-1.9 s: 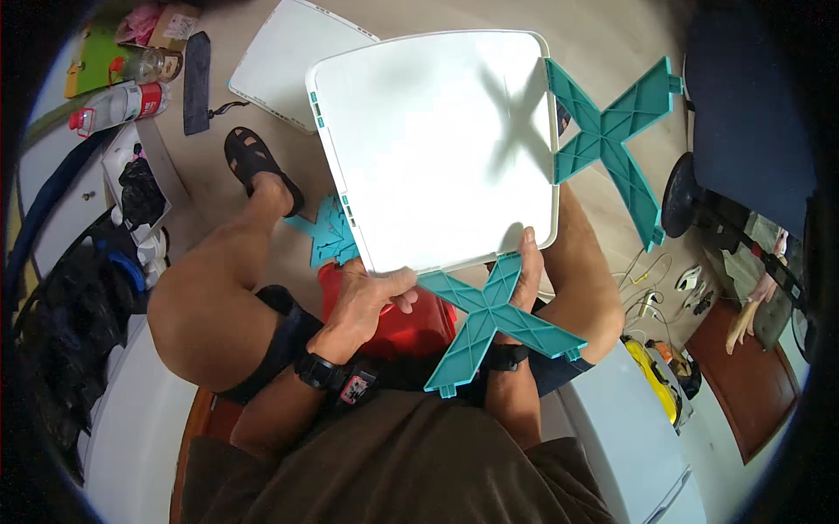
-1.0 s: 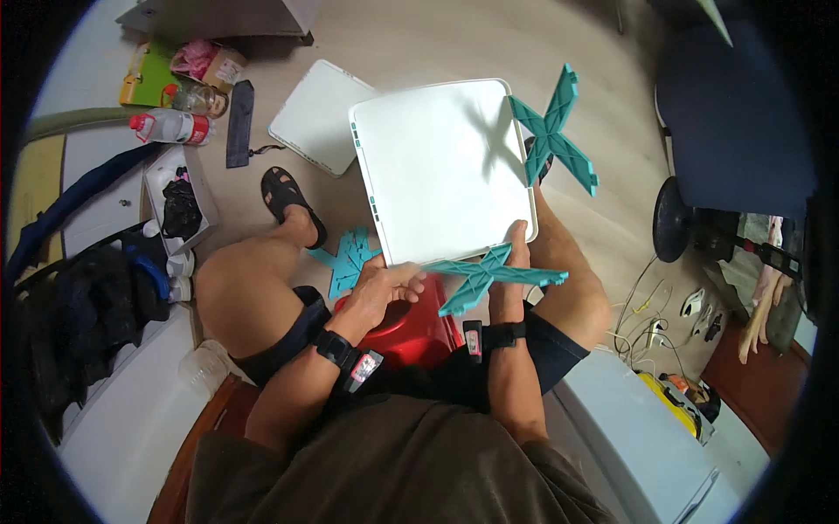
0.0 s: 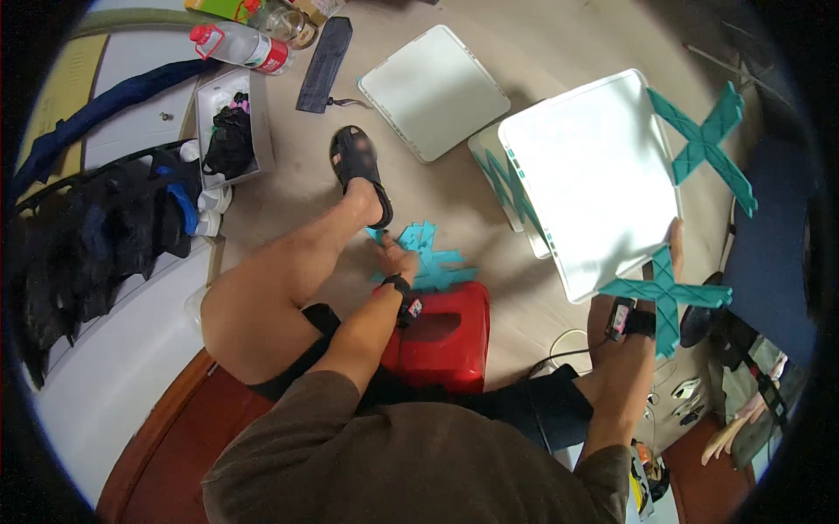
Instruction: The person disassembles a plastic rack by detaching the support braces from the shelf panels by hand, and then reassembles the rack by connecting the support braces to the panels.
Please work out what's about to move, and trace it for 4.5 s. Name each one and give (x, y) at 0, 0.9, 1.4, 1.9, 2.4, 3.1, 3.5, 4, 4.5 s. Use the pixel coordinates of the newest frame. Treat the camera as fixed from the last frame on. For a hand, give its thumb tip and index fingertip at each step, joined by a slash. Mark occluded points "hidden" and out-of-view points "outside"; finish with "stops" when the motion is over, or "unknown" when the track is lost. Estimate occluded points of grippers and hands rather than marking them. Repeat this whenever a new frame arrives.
white plastic rack with teal cross braces: (593, 183) (587, 179) (586, 170) (588, 162) stops
teal X-shaped support brace: (412, 246) (408, 251) (385, 265) (379, 289) (373, 374) (598, 446) (596, 392) (595, 398) (599, 314)
left hand: (402, 247)/(389, 236) (409, 252)/(400, 235) (389, 244)/(382, 223) (378, 229)/(366, 205) (373, 255)/(351, 220) (551, 396)/(568, 391) (563, 382)/(583, 379) (548, 370)/(574, 378) (545, 318)/(565, 316)
right hand: (672, 225)/(653, 211) (646, 229)/(635, 211) (632, 245)/(618, 229) (577, 252)/(566, 258) (558, 294)/(545, 284) (526, 378)/(539, 304) (541, 363)/(534, 314) (569, 364)/(568, 317) (570, 288)/(582, 262)

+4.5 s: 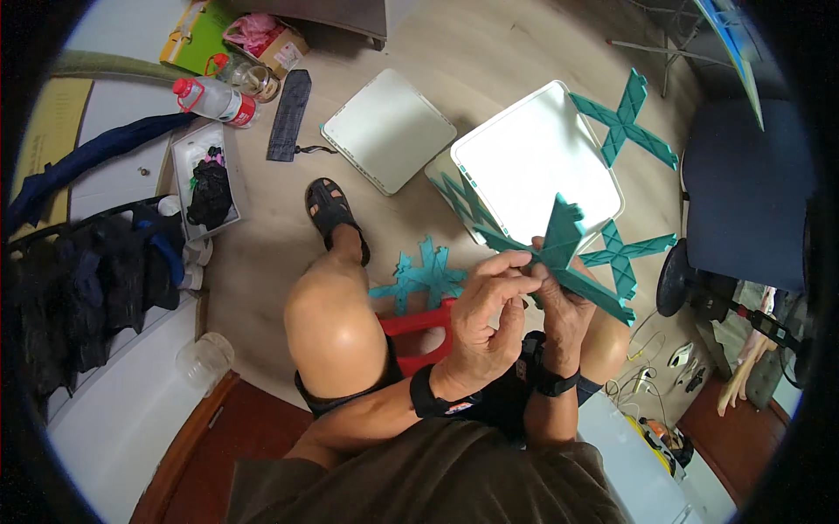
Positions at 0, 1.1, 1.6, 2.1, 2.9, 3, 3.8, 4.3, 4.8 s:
teal X-shaped support brace: (553, 262) (548, 221) (536, 224) (554, 227) (584, 224) (584, 224) (564, 229) (546, 217) (537, 217)
left hand: (517, 290)/(533, 283) (505, 257)/(495, 228) (507, 261)/(508, 239) (520, 268)/(520, 250) (526, 272)/(526, 265) (527, 273)/(528, 267) (516, 276)/(508, 250) (520, 279)/(516, 248) (523, 278)/(516, 247)
right hand: (533, 264)/(540, 243) (540, 215)/(542, 199) (528, 217)/(533, 198) (544, 219)/(548, 203) (574, 216)/(577, 202) (574, 217)/(577, 203) (542, 227)/(553, 206) (529, 213)/(536, 196) (518, 215)/(525, 198)

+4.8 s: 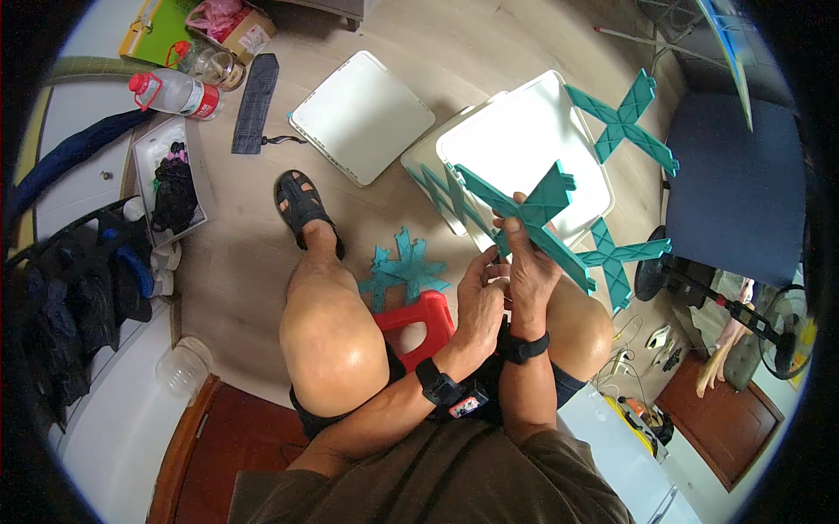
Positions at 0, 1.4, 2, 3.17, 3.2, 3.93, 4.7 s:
white plastic rack with teal cross braces: (524, 157) (527, 166) (531, 163) (523, 158) (521, 158) (531, 183) (531, 183)
teal X-shaped support brace: (527, 219) (526, 248) (524, 246) (560, 224) (559, 224) (517, 237) (433, 268)
left hand: (509, 279)/(500, 245) (437, 173)/(434, 161) (432, 157)/(436, 157) (472, 177)/(471, 173) (472, 177)/(471, 172) (451, 221)/(447, 198) (402, 286)/(397, 265)
right hand: (506, 217)/(514, 198) (508, 243)/(514, 227) (505, 248)/(512, 232) (546, 219)/(548, 209) (546, 218)/(549, 209) (511, 239)/(505, 229) (423, 275)/(417, 272)

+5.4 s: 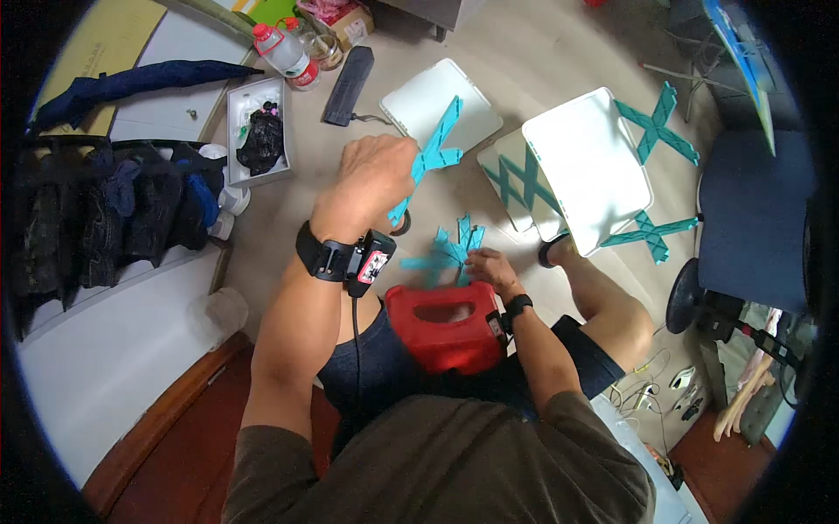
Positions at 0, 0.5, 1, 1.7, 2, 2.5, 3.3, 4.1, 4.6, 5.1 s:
teal X-shaped support brace: (426, 159) (424, 155) (410, 155) (405, 153) (408, 152) (423, 153) (396, 149) (372, 154) (396, 168) (444, 212)
teal X-shaped support brace: (468, 253) (468, 253) (460, 254) (482, 244) (503, 259) stops
teal X-shaped support brace: (460, 249) (460, 249) (460, 249) (460, 249) (460, 249) (460, 249) (461, 245) (460, 237) (481, 224) (513, 261)
left hand: (406, 171)/(397, 162) (399, 175)/(393, 167) (380, 172)/(377, 159) (367, 177)/(369, 161) (381, 168)/(381, 157) (393, 168)/(391, 149) (359, 173)/(361, 156) (329, 183)/(338, 164) (373, 175)/(372, 162) (436, 219)/(430, 221)
right hand: (471, 255)/(467, 249) (472, 268)/(480, 250) (465, 257)/(473, 247) (474, 236)/(478, 229) (507, 247)/(511, 243) (519, 261)/(528, 257) (454, 256)/(478, 245) (449, 249)/(471, 247) (471, 214)/(464, 229) (488, 244)/(474, 254)

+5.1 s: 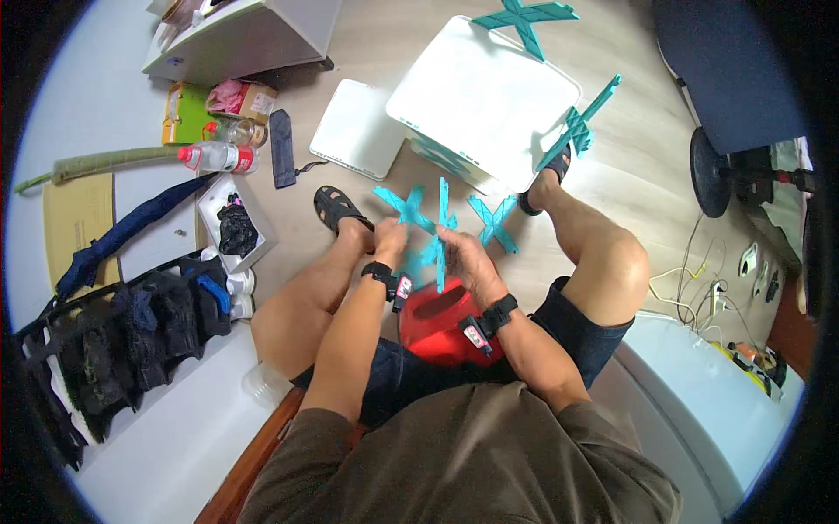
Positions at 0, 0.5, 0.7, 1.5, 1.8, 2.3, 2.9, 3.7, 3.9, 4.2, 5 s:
teal X-shaped support brace: (409, 210) (437, 208) stops
teal X-shaped support brace: (442, 233) (453, 221) (460, 223) (463, 209) (446, 196) (421, 120) (375, 109) (372, 110) (375, 109) (378, 110) (384, 111)
left hand: (404, 220)/(402, 223) (410, 218)/(404, 212) (406, 207)/(416, 198) (431, 184)/(442, 188) (466, 171)/(478, 172) (477, 157)/(487, 154) (446, 152)/(433, 132) (450, 153)/(434, 128) (456, 156)/(441, 132) (480, 165)/(470, 147) (483, 160)/(476, 148)
right hand: (440, 223)/(435, 238) (444, 224)/(448, 238) (444, 226)/(443, 242) (483, 244)/(479, 221) (490, 209)/(495, 183) (485, 111)/(492, 101) (446, 111)/(450, 97) (446, 117)/(443, 102) (447, 118)/(444, 101) (448, 118)/(447, 100) (457, 122)/(473, 122)

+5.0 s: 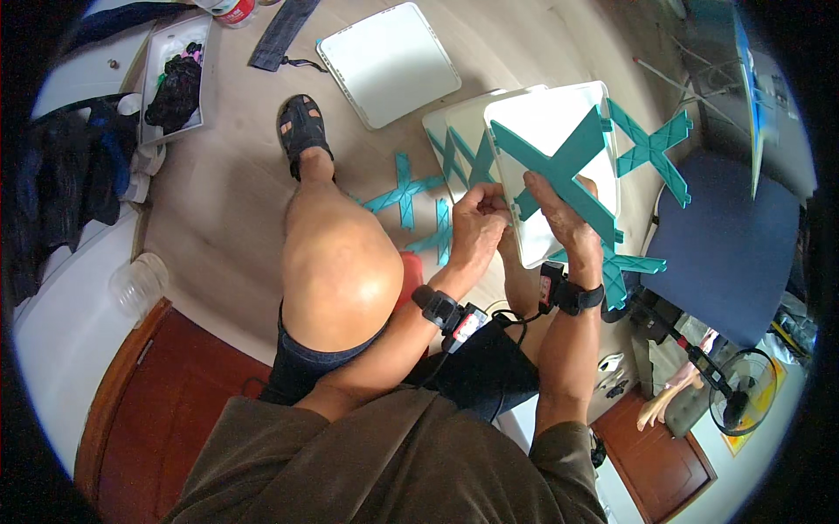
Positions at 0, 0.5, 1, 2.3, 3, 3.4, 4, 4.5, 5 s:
teal X-shaped support brace: (556, 173) (555, 170) (592, 174) (563, 189) (555, 193) (553, 193) (556, 206) (409, 213) (414, 207)
left hand: (512, 209)/(511, 193) (505, 203)/(504, 188) (518, 211)/(515, 175) (496, 183)/(492, 152) (513, 193)/(510, 176) (508, 187)/(510, 177) (472, 176)/(471, 160) (257, 144)/(271, 92) (156, 183)/(167, 129)
right hand: (531, 175)/(537, 180) (529, 175)/(533, 175) (559, 161)/(575, 136) (550, 189)/(551, 194) (538, 197)/(540, 203) (535, 199)/(540, 206) (542, 210)/(539, 212) (401, 224)/(402, 221) (418, 223)/(428, 211)

